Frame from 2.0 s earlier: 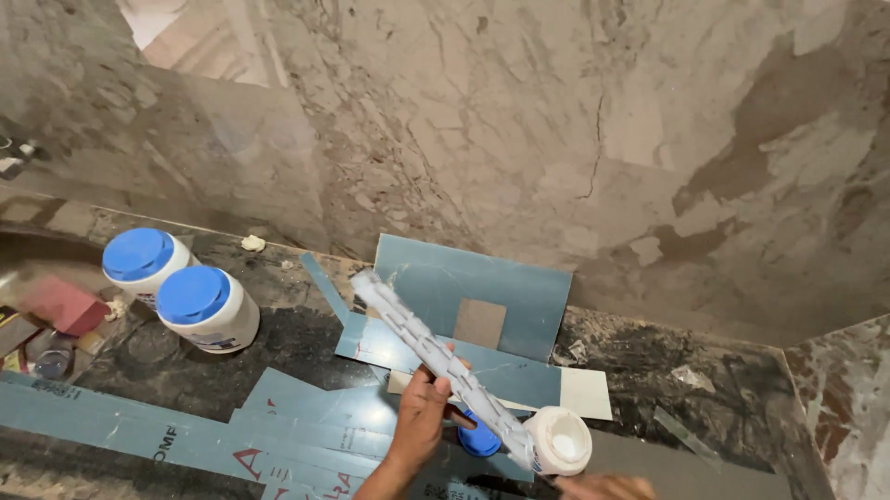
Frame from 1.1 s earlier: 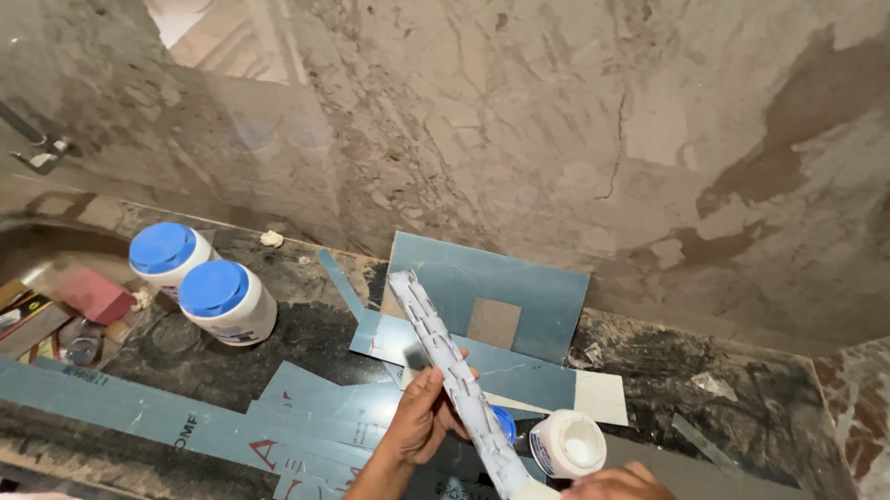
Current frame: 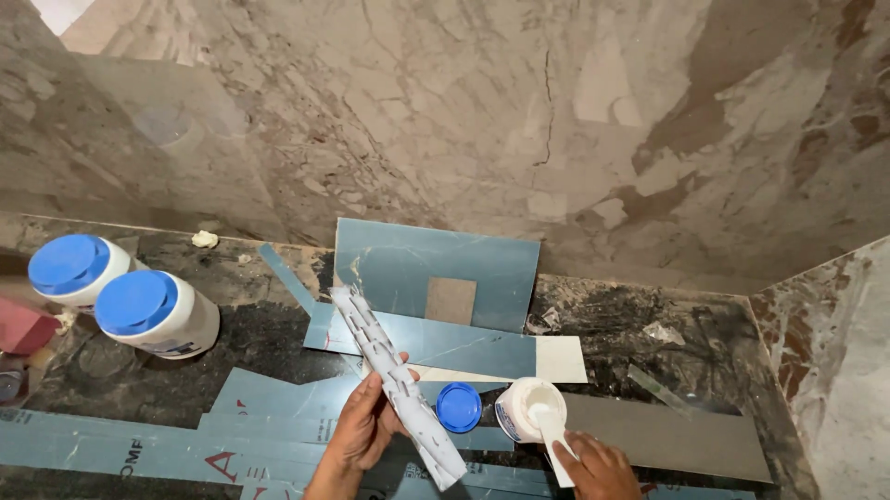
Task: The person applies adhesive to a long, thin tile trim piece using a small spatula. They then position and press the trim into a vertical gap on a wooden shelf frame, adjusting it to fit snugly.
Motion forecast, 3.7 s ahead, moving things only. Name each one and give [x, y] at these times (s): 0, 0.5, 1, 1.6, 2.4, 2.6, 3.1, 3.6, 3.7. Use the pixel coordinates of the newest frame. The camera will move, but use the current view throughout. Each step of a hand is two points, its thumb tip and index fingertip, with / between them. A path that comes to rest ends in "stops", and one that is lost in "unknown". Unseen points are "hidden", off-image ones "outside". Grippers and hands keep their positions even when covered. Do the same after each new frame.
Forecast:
long blue trim strip with white back: [396, 385] [375, 385] [360, 389] [338, 400] [369, 396] [372, 391] [452, 369] [647, 466] [690, 471]
flat white spatula piece: [558, 447] [567, 452] [589, 473] [589, 473] [589, 473] [586, 473] [582, 473] outside outside
round blue jar lid: [458, 407] [458, 407] [458, 407] [460, 402] [533, 408] [524, 405] [538, 418] stops
small white laminate strip: hidden hidden [463, 424] [428, 407] [545, 405] [540, 398] [551, 418] stops
left hand: [373, 374]/[404, 357] [352, 376]/[382, 358] [337, 379]/[369, 359] [317, 396]/[344, 377] [348, 391]/[374, 373] [353, 389]/[381, 368] [432, 371]/[460, 342] [666, 460]/[661, 443] [717, 493]/[707, 472]
right hand: [580, 473]/[560, 442] [581, 473]/[569, 446] [474, 435]/[482, 431] [448, 433]/[441, 396] [539, 428]/[559, 392] [528, 428]/[559, 395] [554, 489]/[583, 469] outside outside

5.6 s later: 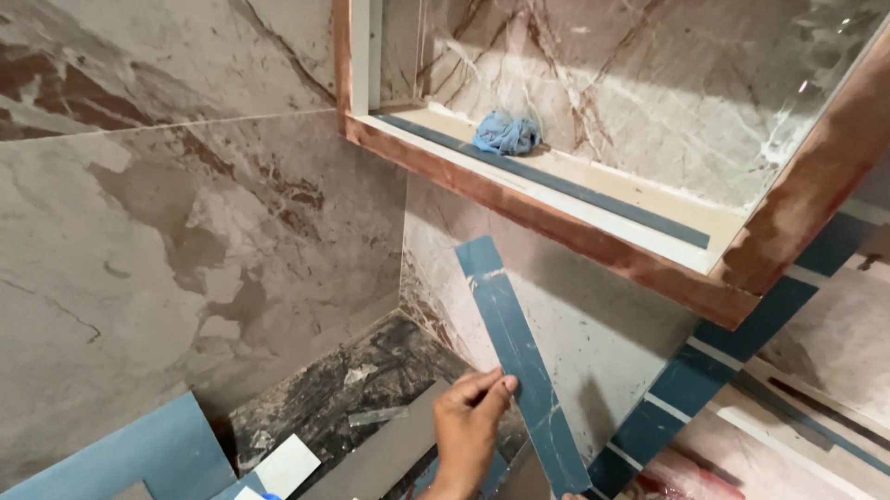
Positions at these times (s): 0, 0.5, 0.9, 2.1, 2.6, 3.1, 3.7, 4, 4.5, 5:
long blue trim strip with white back: [523, 368] [479, 367] [422, 383] [660, 207] outside outside [803, 176] [841, 172] outside outside
left hand: [510, 384]/[507, 378] [452, 365]/[455, 361] [392, 377]/[400, 376] [763, 271]/[756, 262] outside outside outside outside outside outside

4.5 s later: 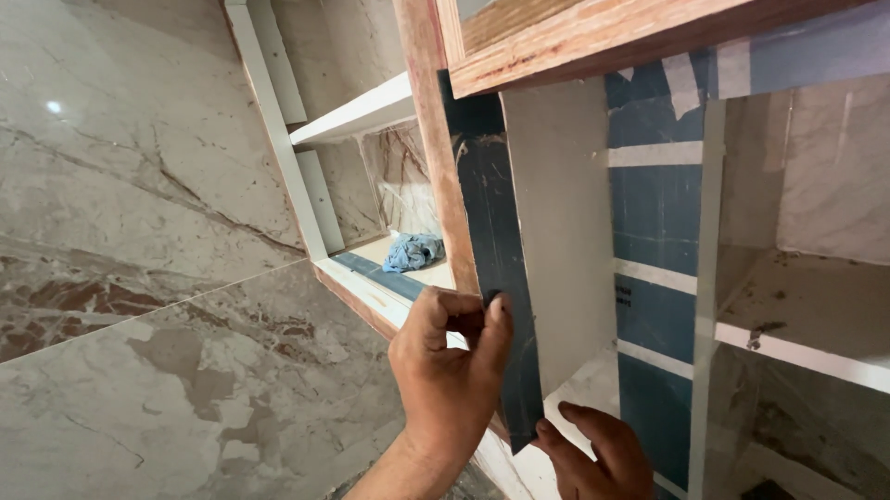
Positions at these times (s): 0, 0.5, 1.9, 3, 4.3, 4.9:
long blue trim strip with white back: [501, 271] [525, 288] [508, 288] [461, 264] [487, 245] [478, 263]
left hand: [500, 301]/[476, 314] [498, 202]/[463, 141] [446, 177]/[404, 140] [483, 241]/[412, 185] [475, 244]/[402, 190] [441, 237]/[405, 188]
right hand: [538, 449]/[542, 426] [546, 437]/[547, 412] [522, 315]/[523, 241] [428, 178]/[450, 123] [492, 458]/[515, 384] [485, 423]/[503, 334]

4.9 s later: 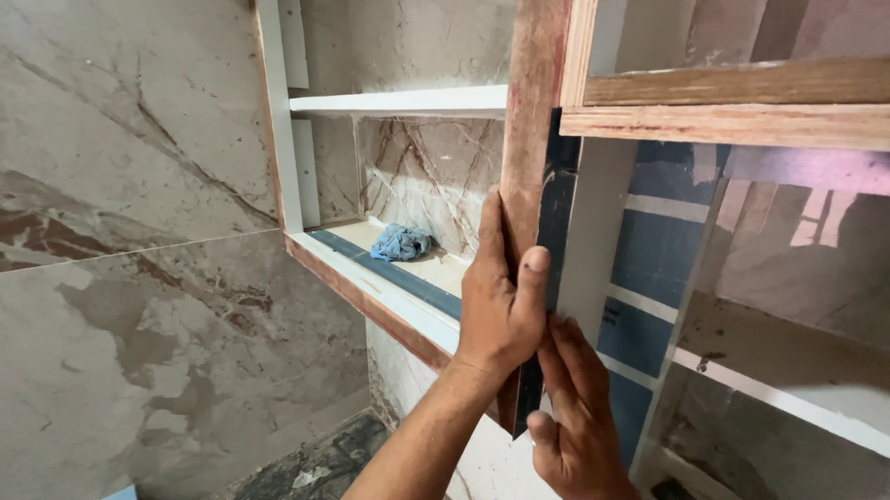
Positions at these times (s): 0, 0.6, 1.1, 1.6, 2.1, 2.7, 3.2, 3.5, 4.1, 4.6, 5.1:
long blue trim strip with white back: [551, 275] [546, 285] [537, 280] [537, 294] [533, 284] [538, 278] [545, 273] [547, 266] [549, 285] [552, 307] [545, 282]
left hand: [541, 250]/[488, 194] [495, 248]/[471, 199] [515, 250]/[497, 208] [524, 256]/[495, 205] stops
right hand: [539, 414]/[545, 337] [539, 401]/[544, 318] [547, 285]/[555, 203] [555, 268]/[559, 200] [521, 454]/[531, 404] outside/[530, 424] [486, 474]/[530, 366] [505, 393]/[545, 273] [513, 290]/[561, 175] [539, 260]/[586, 154] [505, 436]/[534, 340]

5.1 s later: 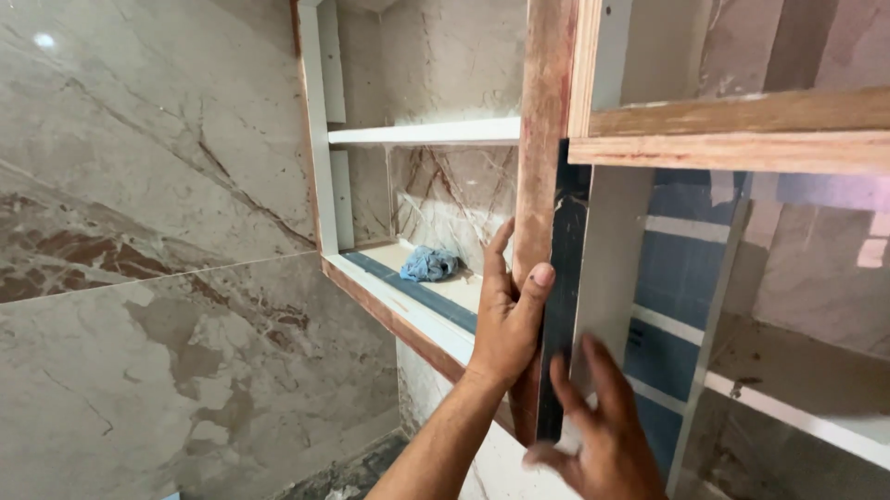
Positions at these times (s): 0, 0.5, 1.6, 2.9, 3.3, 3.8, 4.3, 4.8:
long blue trim strip with white back: [563, 294] [560, 297] [567, 287] [568, 301] [568, 320] [559, 303] [559, 289] [581, 288]
left hand: [544, 267]/[512, 219] [542, 267]/[510, 221] [545, 263]/[511, 217] [557, 270]/[516, 219] [555, 274]/[513, 220] [547, 272]/[510, 224] [540, 270]/[504, 224] [523, 256]/[503, 223]
right hand: [530, 444]/[555, 351] [552, 461]/[558, 428] [550, 479]/[568, 401] [571, 273]/[590, 192] [530, 272]/[572, 181] [545, 318]/[571, 228] [531, 438]/[558, 356] [543, 471]/[569, 424]

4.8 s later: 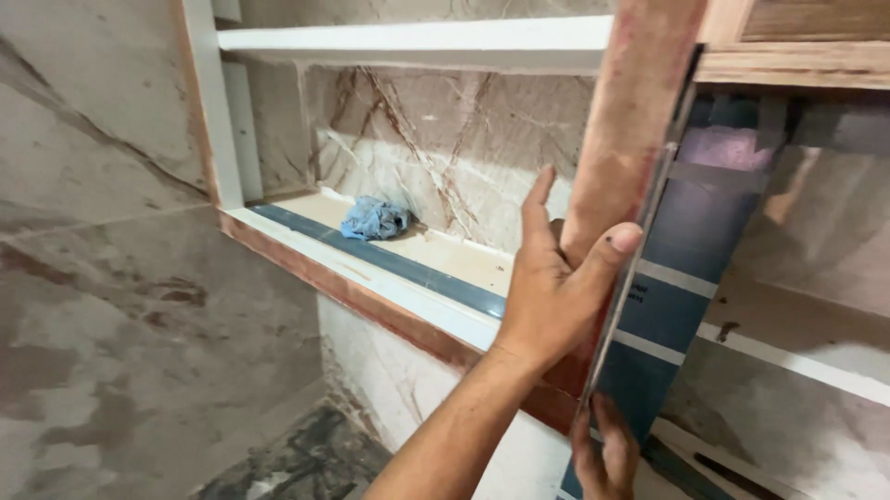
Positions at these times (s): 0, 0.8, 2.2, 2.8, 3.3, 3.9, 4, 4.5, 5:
long blue trim strip with white back: [637, 257] [618, 261] [626, 277] [671, 264] [640, 248] [633, 264] [634, 271] [672, 286] [669, 291]
left hand: [625, 224]/[545, 170] [480, 225]/[530, 200] [506, 217]/[521, 195] [511, 215]/[526, 192] [521, 216]/[541, 188] [595, 239]/[587, 195] [602, 252]/[590, 200] [654, 259]/[617, 206] [680, 261]/[647, 222]
right hand: [561, 458]/[585, 403] [562, 404]/[617, 289] [694, 241]/[710, 200] [606, 483]/[610, 420] [575, 463]/[581, 431] [590, 488]/[600, 452] [599, 484]/[607, 449] [622, 486]/[636, 477] [610, 492]/[626, 470]

